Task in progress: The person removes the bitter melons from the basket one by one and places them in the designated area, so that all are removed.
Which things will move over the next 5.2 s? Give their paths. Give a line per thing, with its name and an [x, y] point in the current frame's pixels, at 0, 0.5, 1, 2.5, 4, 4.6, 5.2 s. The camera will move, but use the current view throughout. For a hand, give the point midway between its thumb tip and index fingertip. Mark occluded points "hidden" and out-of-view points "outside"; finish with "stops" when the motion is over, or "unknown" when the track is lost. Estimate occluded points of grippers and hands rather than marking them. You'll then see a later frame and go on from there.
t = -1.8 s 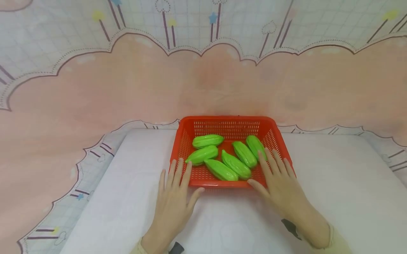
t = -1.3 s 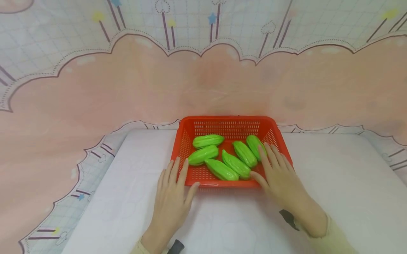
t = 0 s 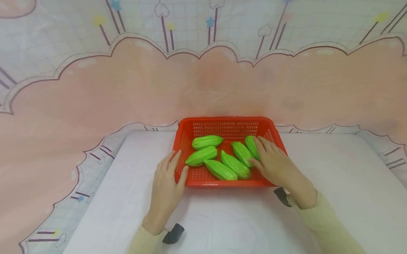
right hand: [248, 149] [247, 148] [246, 144] [243, 140] [244, 144] stops

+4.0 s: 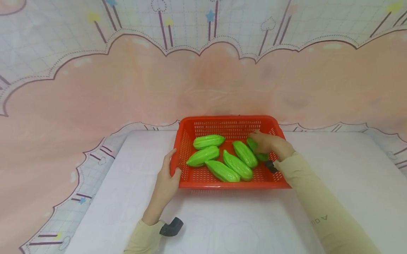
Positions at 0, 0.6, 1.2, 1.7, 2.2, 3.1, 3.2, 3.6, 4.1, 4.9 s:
green bitter melon: [257, 149] [257, 149] [257, 149] [257, 149] [260, 149] [268, 148] [270, 148] [275, 147] [281, 146] [291, 146]
right hand: [247, 144] [247, 144] [247, 144] [248, 144] [250, 143] [257, 144] [259, 144] [263, 144] [270, 142] [279, 142]

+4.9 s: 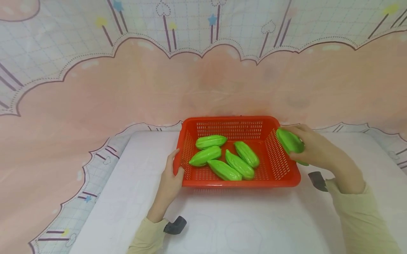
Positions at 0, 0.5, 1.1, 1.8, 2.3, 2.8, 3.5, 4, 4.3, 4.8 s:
green bitter melon: [292, 145] [298, 145] [301, 147] stops
right hand: [280, 141] [286, 141] [290, 143] [291, 145] [291, 147] [290, 148] [289, 147] [290, 146] [290, 145] [288, 141]

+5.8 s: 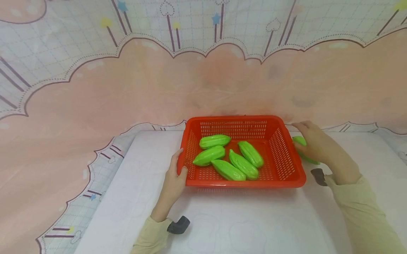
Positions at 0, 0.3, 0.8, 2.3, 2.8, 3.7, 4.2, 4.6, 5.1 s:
right hand: [288, 134] [284, 131] [277, 129] [255, 136] [250, 139] [241, 144] [239, 148] stops

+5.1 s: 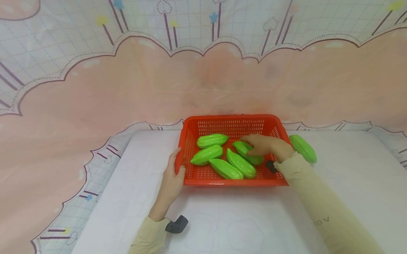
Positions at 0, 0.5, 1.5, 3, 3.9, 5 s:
green bitter melon: [248, 152] [251, 152] [257, 149] [274, 144] [287, 142] [305, 142]
right hand: [238, 147] [241, 146] [249, 144] [265, 139] [278, 137] [296, 137]

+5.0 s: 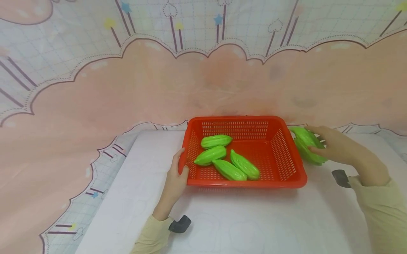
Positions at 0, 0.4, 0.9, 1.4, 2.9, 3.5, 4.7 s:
green bitter melon: [310, 144] [316, 144] [321, 144] [324, 144] [322, 152] stops
right hand: [301, 139] [306, 139] [312, 137] [316, 138] [316, 146] [317, 142] [297, 132]

